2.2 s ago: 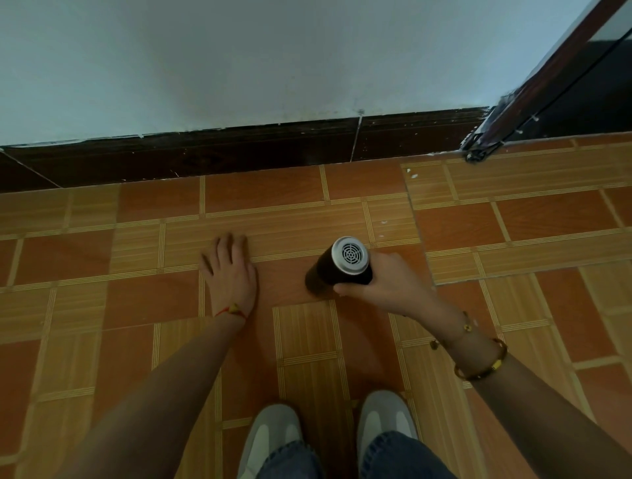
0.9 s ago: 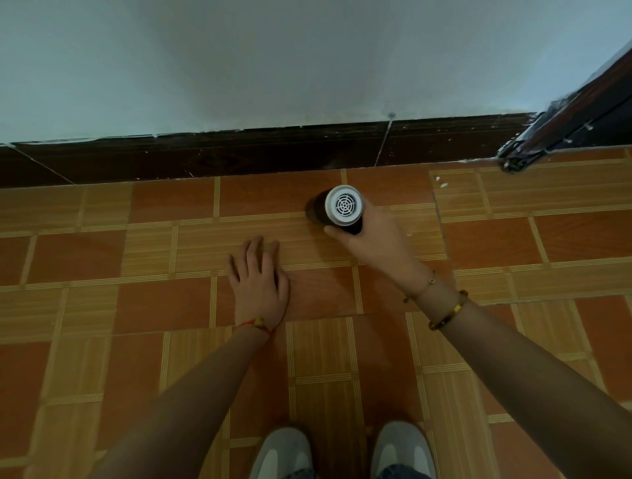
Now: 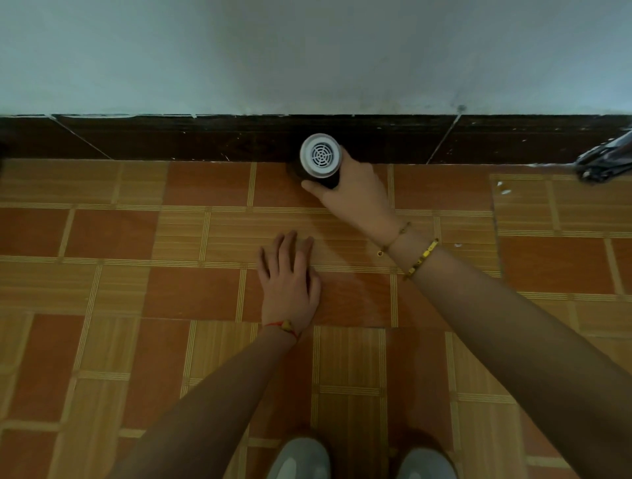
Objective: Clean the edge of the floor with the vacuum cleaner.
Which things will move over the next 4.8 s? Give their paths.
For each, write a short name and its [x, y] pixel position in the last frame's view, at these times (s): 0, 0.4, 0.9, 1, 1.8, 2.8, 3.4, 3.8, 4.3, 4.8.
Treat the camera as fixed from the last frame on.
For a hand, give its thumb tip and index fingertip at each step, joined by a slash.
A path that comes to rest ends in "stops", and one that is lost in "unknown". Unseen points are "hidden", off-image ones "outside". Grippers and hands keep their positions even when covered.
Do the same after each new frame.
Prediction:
black handheld vacuum cleaner: [318, 163] [324, 164] [413, 176] [410, 176] [464, 180] [484, 243] [475, 291] [515, 281] [505, 250] [513, 297]
left hand: [312, 270]/[307, 240] [311, 270]/[307, 241] [311, 271]/[307, 243] [311, 271]/[307, 243] [313, 271]/[308, 245] [314, 271]/[306, 245] [368, 272]/[363, 244] [370, 273]/[370, 245] stops
right hand: [302, 181]/[323, 144] [309, 181]/[330, 145] [392, 191]/[422, 162] [390, 193]/[419, 161] [442, 195]/[474, 168] [463, 261]/[494, 230] [456, 308]/[483, 270] [491, 293]/[528, 268] [484, 268]/[514, 239] [487, 312]/[520, 282]

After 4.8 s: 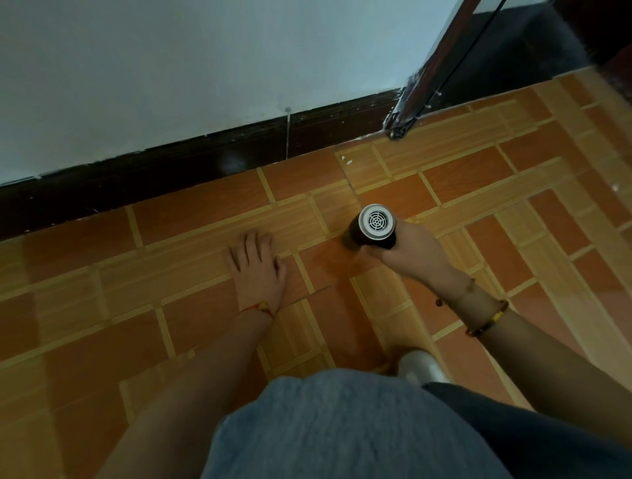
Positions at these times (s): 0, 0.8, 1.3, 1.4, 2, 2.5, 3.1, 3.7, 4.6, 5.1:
black handheld vacuum cleaner: [372, 227] [378, 202] [380, 193] [384, 186] [397, 172] [386, 143] [376, 135] [389, 128] [406, 126] [371, 136]
left hand: [277, 260]/[266, 240] [277, 258]/[265, 238] [291, 252]/[267, 233] [291, 250]/[268, 234] [326, 219]/[309, 204] stops
right hand: [360, 245]/[374, 216] [372, 219]/[376, 183] [378, 207]/[377, 176] [380, 201]/[381, 172] [392, 186]/[395, 165] [379, 157]/[384, 137] [368, 150]/[374, 127] [380, 143]/[390, 121] [393, 139]/[408, 119] [364, 149]/[371, 123]

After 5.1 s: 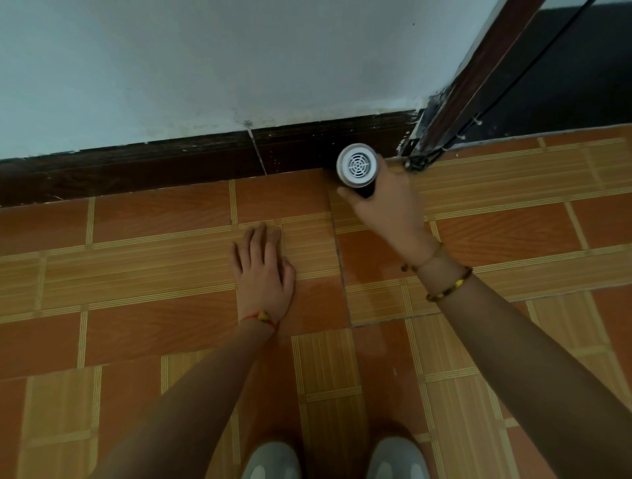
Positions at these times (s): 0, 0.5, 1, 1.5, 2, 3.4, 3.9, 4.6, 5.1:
black handheld vacuum cleaner: [355, 170] [378, 175] [391, 230] [399, 284] [372, 328] [268, 182] [249, 180] [236, 216] [199, 220]
left hand: [284, 258]/[274, 231] [285, 259]/[275, 232] [287, 260]/[273, 236] [285, 262]/[274, 235] [275, 268]/[269, 243] [213, 297]/[205, 273] [213, 298]/[205, 273] [206, 303]/[200, 276] [137, 350]/[125, 326]
right hand: [340, 186]/[362, 151] [359, 193]/[385, 163] [373, 248]/[396, 216] [385, 307]/[402, 275] [363, 355]/[366, 304] [254, 205]/[272, 165] [234, 201]/[251, 162] [227, 240]/[237, 194] [188, 246]/[201, 199]

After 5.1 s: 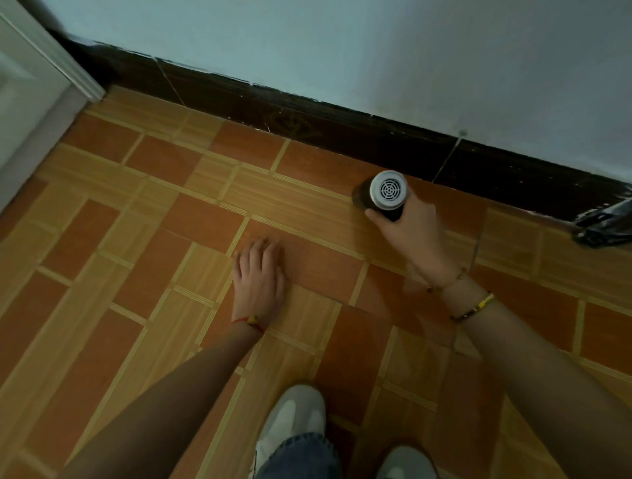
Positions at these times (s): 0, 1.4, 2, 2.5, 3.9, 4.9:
black handheld vacuum cleaner: [382, 195] [289, 150] [288, 142] [332, 151] [438, 248] [586, 234]
left hand: [277, 267]/[273, 245] [265, 257]/[260, 236] [266, 257]/[261, 236] [267, 257]/[261, 237] [355, 256]/[355, 234] [410, 263]/[411, 240]
right hand: [366, 209]/[390, 179] [278, 166]/[294, 141] [275, 157]/[292, 130] [317, 165]/[337, 139] [423, 263]/[445, 235] [554, 237]/[599, 227]

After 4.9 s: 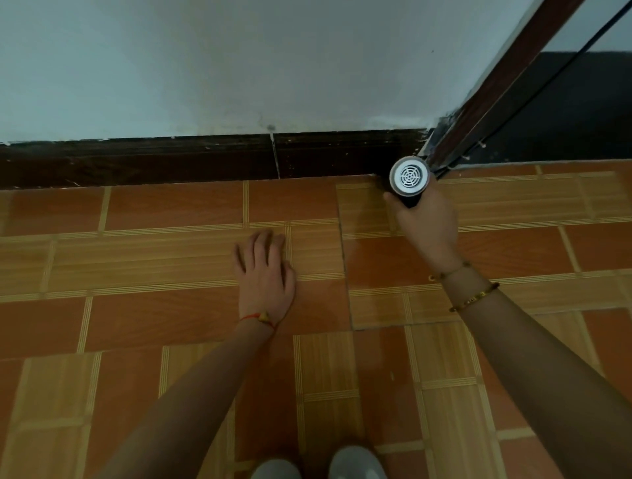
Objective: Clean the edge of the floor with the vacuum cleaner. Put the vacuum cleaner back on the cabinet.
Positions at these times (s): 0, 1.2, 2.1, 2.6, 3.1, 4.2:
black handheld vacuum cleaner: [407, 180] [397, 211] [380, 293] [369, 290] [343, 275] hidden
left hand: [286, 263]/[280, 241] [287, 264]/[280, 240] [284, 274]/[280, 247] [256, 287]/[265, 277] [251, 297]/[257, 286] unknown
right hand: [386, 193]/[415, 169] [382, 226]/[402, 206] [366, 312]/[375, 292] [356, 282]/[360, 309] [336, 271]/[322, 274] unknown

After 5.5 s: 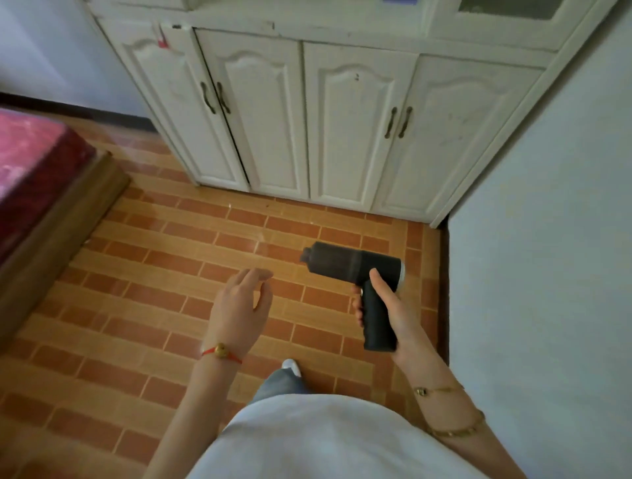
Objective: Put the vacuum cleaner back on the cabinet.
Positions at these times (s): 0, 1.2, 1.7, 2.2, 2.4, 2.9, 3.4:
black handheld vacuum cleaner: [366, 278] [260, 75] [243, 33] outside outside outside outside
left hand: [264, 285]/[271, 276] [188, 99]/[193, 97] [185, 51]/[191, 49] outside outside [218, 3]/[224, 4] [219, 5]/[225, 4]
right hand: [365, 273]/[350, 291] [257, 67]/[253, 92] [240, 25]/[237, 48] outside/[229, 4] outside outside outside

